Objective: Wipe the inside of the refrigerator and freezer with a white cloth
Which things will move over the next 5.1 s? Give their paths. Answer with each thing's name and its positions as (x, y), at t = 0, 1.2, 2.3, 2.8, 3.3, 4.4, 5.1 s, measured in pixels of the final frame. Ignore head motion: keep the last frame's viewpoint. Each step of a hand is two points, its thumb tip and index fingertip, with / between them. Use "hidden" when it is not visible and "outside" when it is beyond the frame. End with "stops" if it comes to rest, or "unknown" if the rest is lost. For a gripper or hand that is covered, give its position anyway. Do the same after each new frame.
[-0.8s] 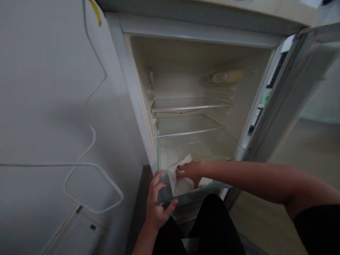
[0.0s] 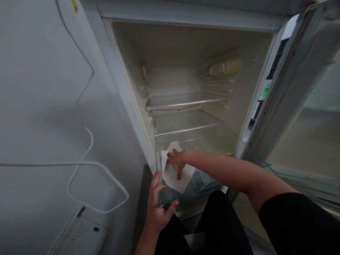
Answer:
white cloth: (177, 169) (194, 152) (208, 142) (210, 145) hidden (208, 145) (208, 146)
right hand: (180, 181)/(164, 162) (190, 156)/(189, 144) (207, 141)/(199, 140) (210, 151)/(205, 139) unknown

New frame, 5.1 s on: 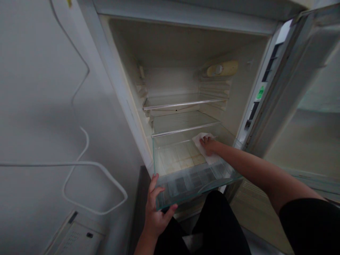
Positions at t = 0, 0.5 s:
white cloth: (206, 147) (194, 153)
right hand: (209, 155)/(200, 139) (194, 163)/(187, 145)

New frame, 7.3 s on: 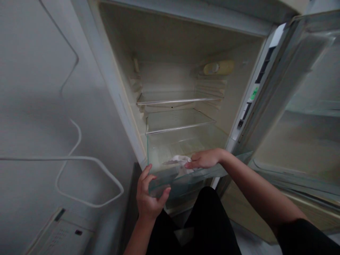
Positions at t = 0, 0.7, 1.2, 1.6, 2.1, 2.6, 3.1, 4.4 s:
white cloth: (181, 164) (156, 149) (188, 149) (220, 150) (214, 168) (190, 145) (165, 142) hidden
clear green-tinted crisper drawer: (188, 158) (182, 157) (178, 155) (184, 155) (186, 149) (183, 139) (183, 134) hidden
left hand: (167, 187)/(156, 179) (166, 186)/(155, 177) (167, 186)/(156, 177) (169, 183)/(157, 175) (166, 174)/(142, 160) (159, 157)/(133, 152) (150, 160)/(135, 156) (150, 161)/(136, 157)
right hand: (184, 169)/(200, 173) (161, 152)/(155, 143) unknown

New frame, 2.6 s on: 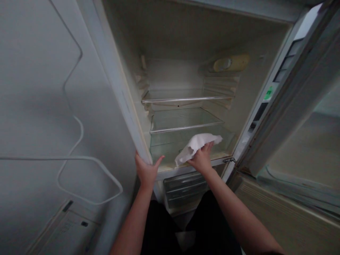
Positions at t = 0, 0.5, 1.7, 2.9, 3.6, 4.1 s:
white cloth: (195, 147) (169, 141) hidden (207, 147) (172, 159) hidden
clear green-tinted crisper drawer: (189, 140) (188, 134) hidden (186, 131) stops
left hand: (163, 157)/(137, 151) (154, 160)/(140, 154) stops
right hand: (186, 159)/(194, 144) (167, 153)/(166, 144) unknown

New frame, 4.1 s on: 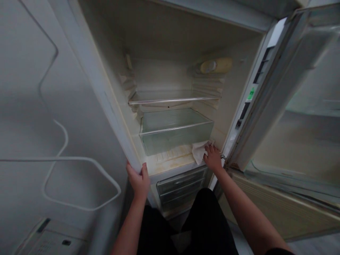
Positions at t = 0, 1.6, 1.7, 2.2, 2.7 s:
white cloth: hidden (222, 160) (194, 154) (167, 165) (171, 165)
left hand: (145, 165)/(129, 160) (195, 222)/(196, 214) (195, 221)/(197, 217) (192, 217)/(194, 213) (156, 185)/(145, 173)

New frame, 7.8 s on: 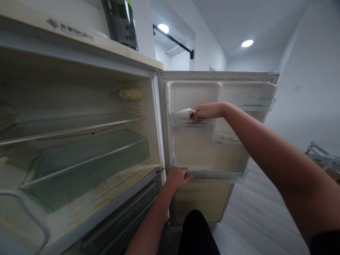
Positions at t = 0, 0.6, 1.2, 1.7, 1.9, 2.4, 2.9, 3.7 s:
white cloth: (184, 114) (170, 128) (202, 126) (170, 122) (168, 122) (179, 124) (199, 132) (168, 126)
right hand: (190, 119)/(188, 123) (167, 141)/(167, 125) (210, 130)/(197, 122) (174, 122)/(170, 113) (168, 116)/(169, 113) (185, 123)/(182, 116) (201, 131)/(188, 114) (174, 120)/(172, 119)

